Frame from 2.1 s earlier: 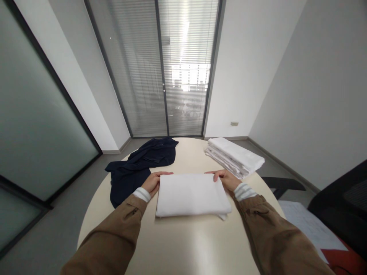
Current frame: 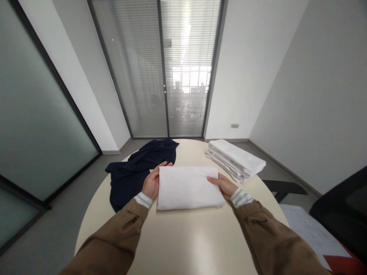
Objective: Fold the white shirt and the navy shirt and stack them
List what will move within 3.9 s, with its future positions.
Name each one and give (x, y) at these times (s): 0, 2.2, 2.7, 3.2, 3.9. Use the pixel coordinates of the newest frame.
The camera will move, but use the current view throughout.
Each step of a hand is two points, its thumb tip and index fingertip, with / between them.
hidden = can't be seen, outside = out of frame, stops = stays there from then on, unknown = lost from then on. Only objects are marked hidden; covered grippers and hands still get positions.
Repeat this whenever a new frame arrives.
folded white shirt: (189, 187) (234, 123) (236, 147) stops
left hand: (162, 169)/(166, 163) (173, 181)/(175, 180) (174, 182)/(176, 181) (174, 183)/(175, 181) (166, 180)/(168, 174)
right hand: (206, 179)/(202, 174) (246, 137)/(249, 132) (245, 152)/(250, 152) (238, 150)/(242, 141) (230, 162)/(231, 154)

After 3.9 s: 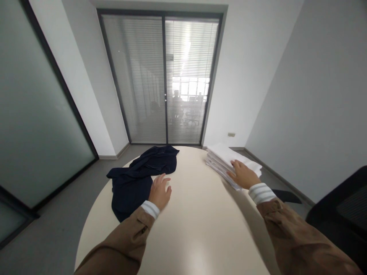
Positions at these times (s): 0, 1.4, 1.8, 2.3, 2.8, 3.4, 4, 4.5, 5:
navy shirt: (139, 173) (174, 192) (176, 193) (180, 190) (182, 186) (184, 176) (185, 175) (186, 178) (186, 181)
left hand: (169, 187)/(171, 181) (182, 192)/(184, 187) (180, 187)/(178, 190) (177, 192)/(177, 188) (172, 191)/(171, 183) (174, 188)/(175, 178) (177, 201)/(177, 181) (156, 176)/(159, 175) (154, 181)/(156, 176)
right hand: (229, 170)/(230, 162) (191, 193)/(187, 192) (190, 195)/(184, 183) (208, 180)/(203, 174) (198, 192)/(203, 169) (200, 178)/(196, 180) (203, 178)/(200, 177) (208, 176)/(207, 174) (215, 175)/(212, 171)

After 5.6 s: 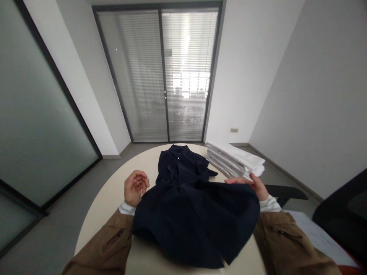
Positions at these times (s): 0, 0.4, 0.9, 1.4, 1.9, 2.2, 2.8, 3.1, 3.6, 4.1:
navy shirt: (189, 203) (185, 207) (185, 207) (182, 206) (182, 210) (183, 211) (182, 211) (182, 212) (180, 211) (180, 208)
left hand: (133, 175)/(146, 177) (167, 202)/(173, 189) (153, 188)/(155, 192) (157, 192)/(160, 183) (169, 211)/(172, 205) (189, 274)/(194, 256) outside/(192, 243) outside/(185, 271) (154, 181)/(156, 175) (139, 173)/(135, 168)
right hand: (245, 173)/(226, 180) (217, 197)/(209, 185) (236, 210)/(228, 201) (197, 196)/(195, 181) (199, 197)/(198, 182) unknown

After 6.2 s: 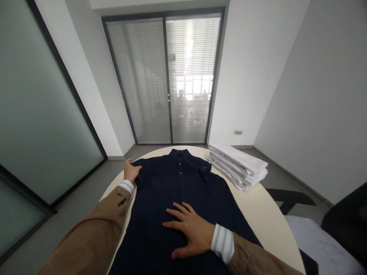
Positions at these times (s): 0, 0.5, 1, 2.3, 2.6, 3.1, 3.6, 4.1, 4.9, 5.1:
navy shirt: (182, 206) (182, 206) (182, 206) (182, 208) (181, 209) (182, 211) (181, 205) (177, 199) (176, 203) (177, 206)
left hand: (141, 166)/(133, 160) (156, 166)/(153, 159) (145, 182)/(147, 174) (145, 180)/(148, 179) (147, 177)/(149, 176) (174, 185)/(173, 174) (201, 211)/(204, 194) (197, 212)/(200, 195) (199, 221)/(202, 200) (200, 225)/(202, 203)
right hand: (176, 264)/(163, 225) (176, 262)/(162, 225) (177, 264)/(163, 225) (170, 259)/(161, 223) (164, 253)/(159, 219) (205, 189)/(210, 175) (211, 171)/(213, 169) (208, 162)/(205, 161) (185, 178)/(188, 166) (185, 183)/(190, 171)

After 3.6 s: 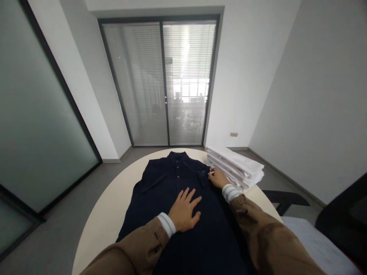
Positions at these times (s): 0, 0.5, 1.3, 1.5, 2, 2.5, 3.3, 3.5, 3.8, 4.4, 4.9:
navy shirt: (179, 210) (175, 204) (175, 209) (175, 212) (175, 214) (177, 214) (178, 208) (177, 207) (176, 205) (175, 197) (175, 195)
left hand: (200, 215)/(202, 198) (195, 217)/(198, 199) (198, 227)/(200, 204) (199, 231)/(201, 207) (198, 228)/(198, 208) (173, 184)/(167, 175) (165, 175)/(164, 173) (167, 177)/(164, 171) (168, 177)/(165, 169) (169, 177)/(168, 169) (168, 176)/(165, 166)
right hand: (209, 174)/(210, 172) (206, 165)/(203, 164) (183, 181)/(186, 169) (183, 187)/(188, 174) (191, 182)/(194, 174) (187, 181)/(190, 172) (186, 177)/(192, 170) (185, 176)/(192, 171) (186, 164)/(189, 165) (184, 160)/(186, 151) (185, 160)/(181, 159)

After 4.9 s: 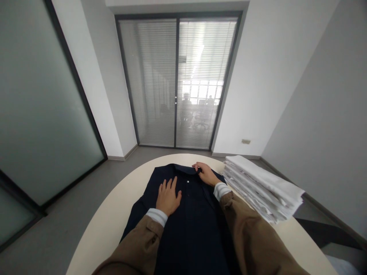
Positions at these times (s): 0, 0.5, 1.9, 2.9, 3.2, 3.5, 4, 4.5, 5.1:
navy shirt: (187, 218) (186, 218) (181, 221) (190, 225) (189, 227) (191, 229) (192, 233) (194, 239) (197, 254)
left hand: (179, 191)/(176, 177) (180, 192)/(179, 177) (153, 186)/(156, 180) (171, 218)/(169, 205) (175, 224)/(173, 217) (183, 241)/(178, 227) (180, 251)/(178, 243) outside/(169, 271) outside
right hand: (200, 173)/(194, 170) (193, 172)/(190, 168) (179, 177)/(181, 170) (180, 176)/(182, 179) (179, 177)/(182, 173) (181, 177)/(181, 170) (185, 178)/(185, 173) (178, 192)/(181, 183) (177, 197)/(178, 191)

